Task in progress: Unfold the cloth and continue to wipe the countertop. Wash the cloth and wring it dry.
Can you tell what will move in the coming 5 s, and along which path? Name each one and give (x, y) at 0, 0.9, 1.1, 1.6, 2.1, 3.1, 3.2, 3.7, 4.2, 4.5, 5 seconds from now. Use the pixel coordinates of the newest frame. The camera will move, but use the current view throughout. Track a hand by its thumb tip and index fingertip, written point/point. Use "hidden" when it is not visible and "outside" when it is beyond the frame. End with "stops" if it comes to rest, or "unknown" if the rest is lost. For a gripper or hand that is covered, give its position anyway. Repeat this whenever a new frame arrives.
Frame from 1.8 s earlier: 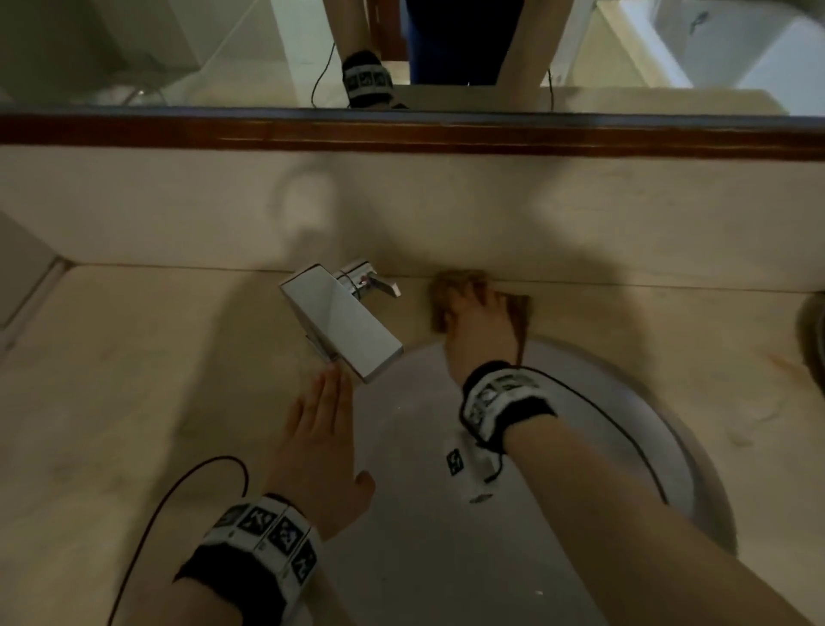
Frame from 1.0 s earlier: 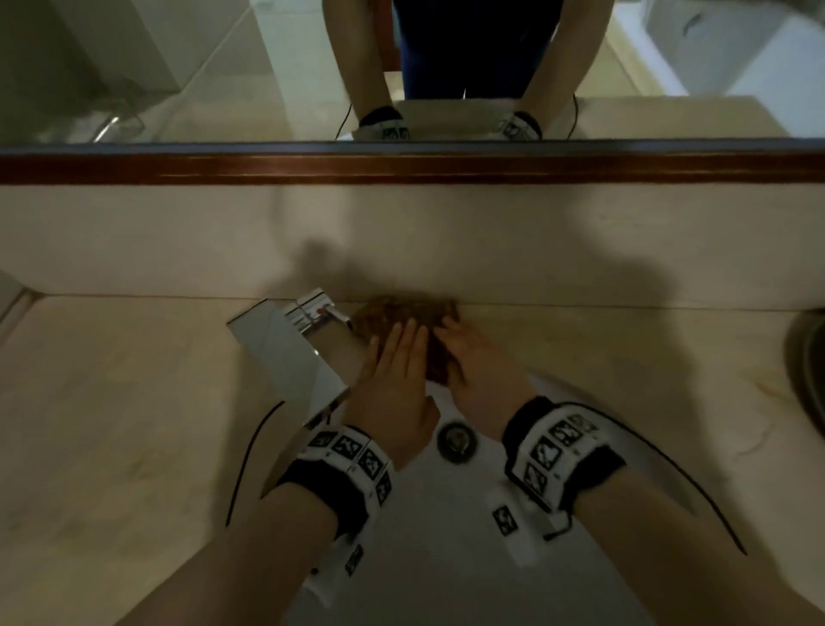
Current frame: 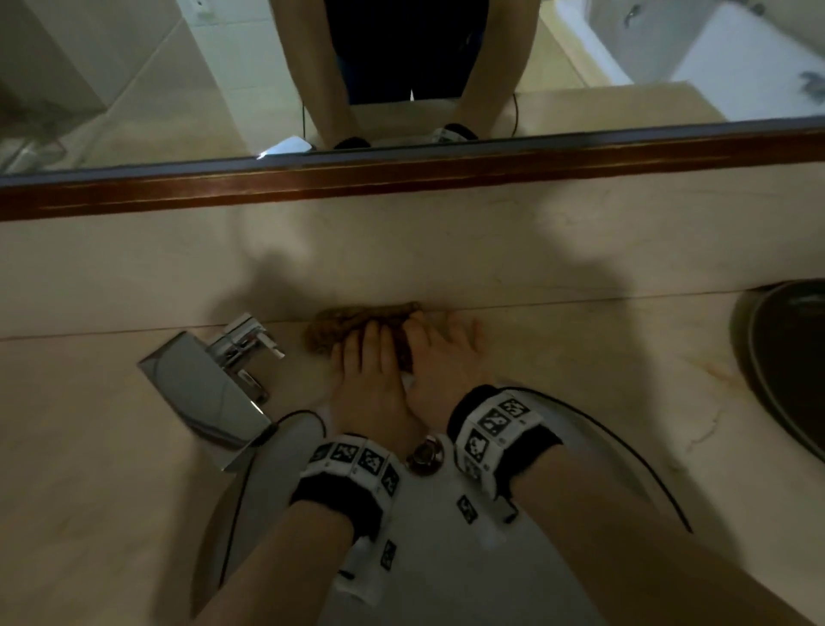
brown striped cloth: (365, 323) (508, 318) (467, 320) (382, 335) (311, 358) (361, 456) (355, 460) (346, 403) (214, 502) outside outside
left hand: (434, 392)/(385, 339) (555, 356)/(544, 306) (503, 358)/(496, 314) (396, 401)/(399, 352) (361, 393)/(342, 333) (334, 433)/(374, 435) (311, 452)/(366, 439) (210, 535)/(201, 465) (188, 512)/(201, 486) (204, 523)/(204, 499) (249, 576)/(212, 493)
right hand: (402, 366)/(405, 314) (550, 351)/(543, 311) (507, 347)/(500, 324) (436, 387)/(419, 331) (358, 385)/(343, 318) (337, 494)/(344, 491) (331, 506)/(337, 489) (289, 449)/(327, 403) (222, 539)/(225, 535) outside outside

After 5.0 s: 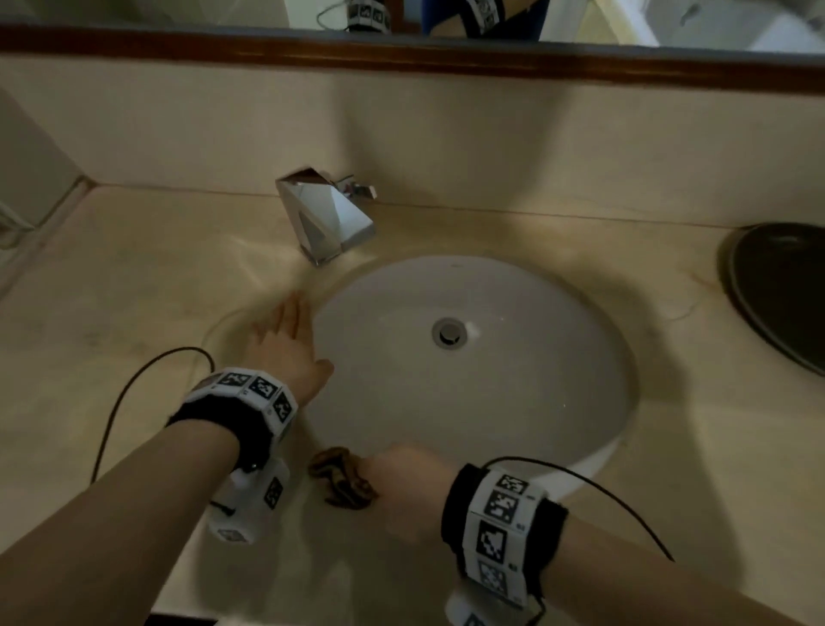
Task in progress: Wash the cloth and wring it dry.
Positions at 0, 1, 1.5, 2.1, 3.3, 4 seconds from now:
brown striped cloth: (342, 478) (538, 531) (575, 498) (574, 398) (496, 255) (418, 299)
left hand: (328, 358)/(305, 300) (462, 501)/(489, 493) (514, 497)/(530, 483) (575, 411)/(556, 344) (492, 267)/(485, 258) (399, 286)/(406, 291)
right hand: (373, 499)/(381, 501) (566, 505)/(564, 514) (612, 487)/(600, 495) (592, 386)/(566, 381) (503, 241)/(507, 248) (413, 221)/(398, 218)

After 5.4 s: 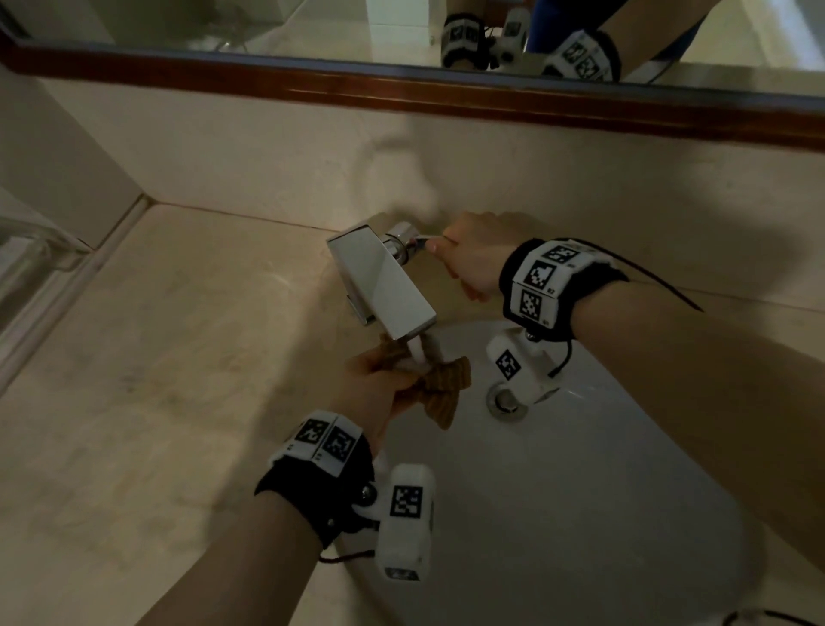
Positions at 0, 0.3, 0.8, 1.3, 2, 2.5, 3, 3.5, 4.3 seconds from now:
brown striped cloth: (436, 385) (422, 385) (433, 395) (414, 399) (428, 408) (402, 388) (404, 391) (406, 391) (417, 389)
left hand: (412, 376)/(425, 357) (409, 349)/(419, 360) (424, 383)/(435, 368) (418, 352)/(422, 350) (430, 385)/(436, 375) (415, 354)/(410, 355) (412, 341)/(408, 338) (435, 349)/(416, 339) (404, 338)/(403, 338)

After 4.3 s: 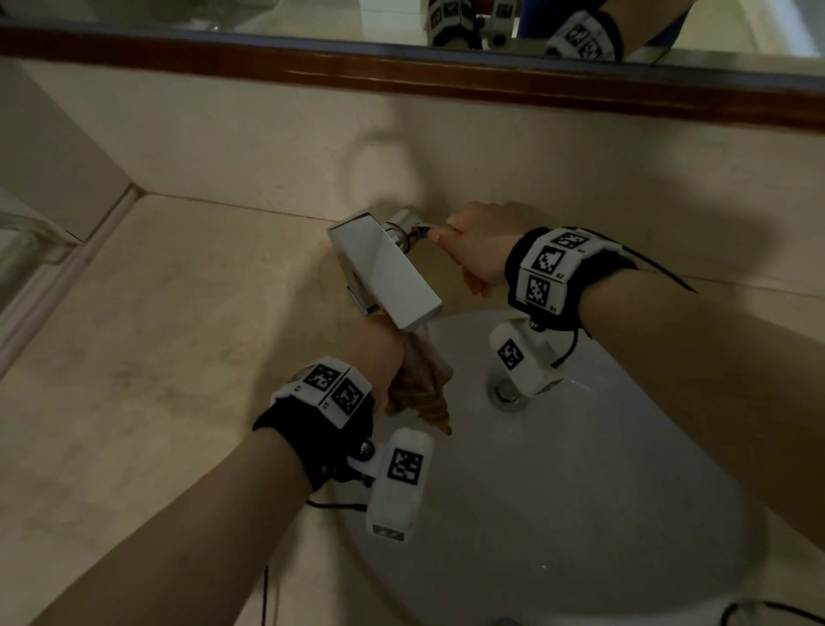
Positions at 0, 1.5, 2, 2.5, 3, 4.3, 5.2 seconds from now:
brown striped cloth: (420, 379) (407, 382) (404, 385) (439, 403) (536, 514) (534, 504) (577, 451)
left hand: (407, 329)/(405, 329) (416, 337)/(424, 321) (410, 339)/(420, 313) (448, 375)/(469, 363) (464, 552)/(483, 488) (453, 510)/(446, 489) (564, 446)/(543, 450)
right hand: (429, 224)/(455, 262) (426, 224)/(451, 259) (430, 233)/(453, 266) (494, 393)/(457, 362) (583, 541)/(602, 541) (626, 537)/(614, 503) (640, 482)/(657, 501)

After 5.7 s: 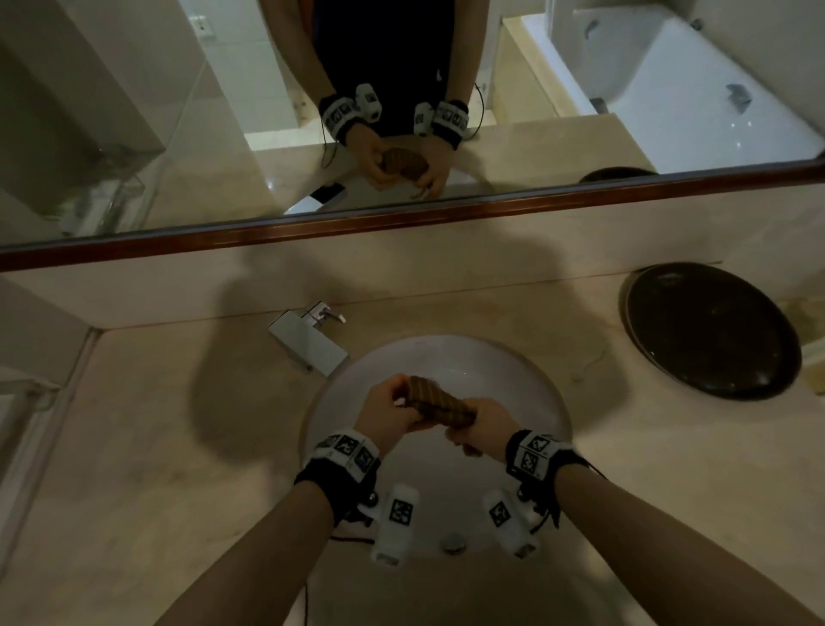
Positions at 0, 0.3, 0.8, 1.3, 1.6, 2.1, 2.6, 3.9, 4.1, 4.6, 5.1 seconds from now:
brown striped cloth: (437, 403) (439, 436) (435, 438) (439, 430) (437, 441) (437, 442) (438, 426) (427, 428) (421, 425) (418, 461) (434, 427)
left hand: (426, 415)/(424, 396) (432, 464)/(421, 397) (452, 475)/(458, 463) (423, 429)/(421, 429) (429, 450)/(411, 447) (449, 468)/(445, 460) (422, 423)/(418, 421) (405, 426)/(408, 420) (409, 422)/(405, 424) (416, 465)/(421, 451) (424, 443)/(412, 449)
right hand: (450, 436)/(457, 434) (449, 429)/(453, 433) (458, 435)/(441, 418) (446, 448)/(456, 449) (440, 457)/(458, 457) (451, 425)/(446, 415) (441, 445)/(458, 439) (422, 452)/(441, 446) (415, 425)/(432, 449) (447, 444)/(428, 428) (440, 427)/(453, 425)

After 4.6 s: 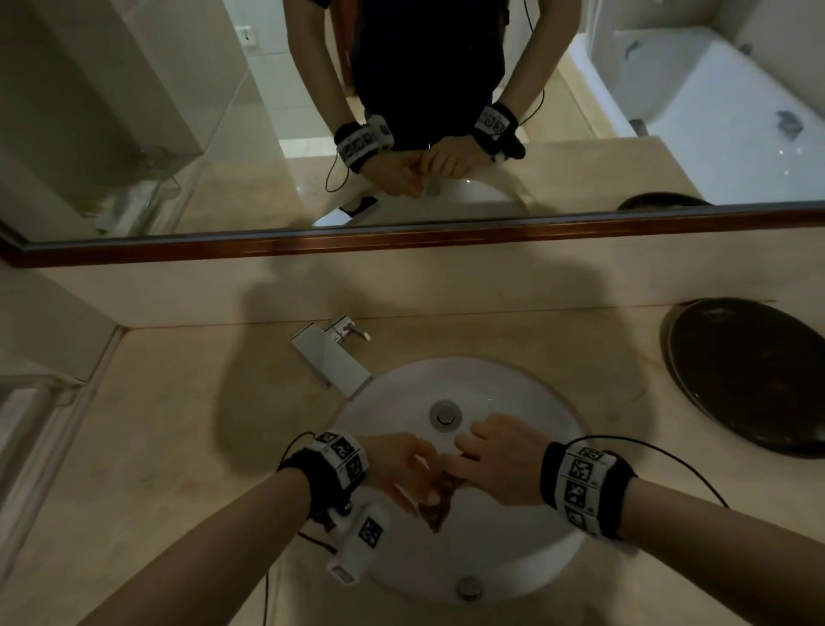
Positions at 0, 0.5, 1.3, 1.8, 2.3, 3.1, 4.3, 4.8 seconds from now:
brown striped cloth: (438, 497) (456, 459) (442, 509) (459, 481) (465, 461) (455, 502) (450, 493) (438, 513)
left hand: (436, 501)/(441, 485) (445, 476)/(433, 483) (438, 506)/(443, 497) (466, 503)/(453, 506) (434, 455)/(437, 446) (456, 518)/(481, 514) (450, 509)/(440, 501) (480, 519)/(460, 522)
right hand: (470, 481)/(451, 461) (462, 460)/(477, 458) (458, 503)/(455, 477) (486, 476)/(473, 456) (454, 455)/(463, 482) (474, 479)/(457, 470) (459, 493)/(475, 487) (470, 475)/(467, 466)

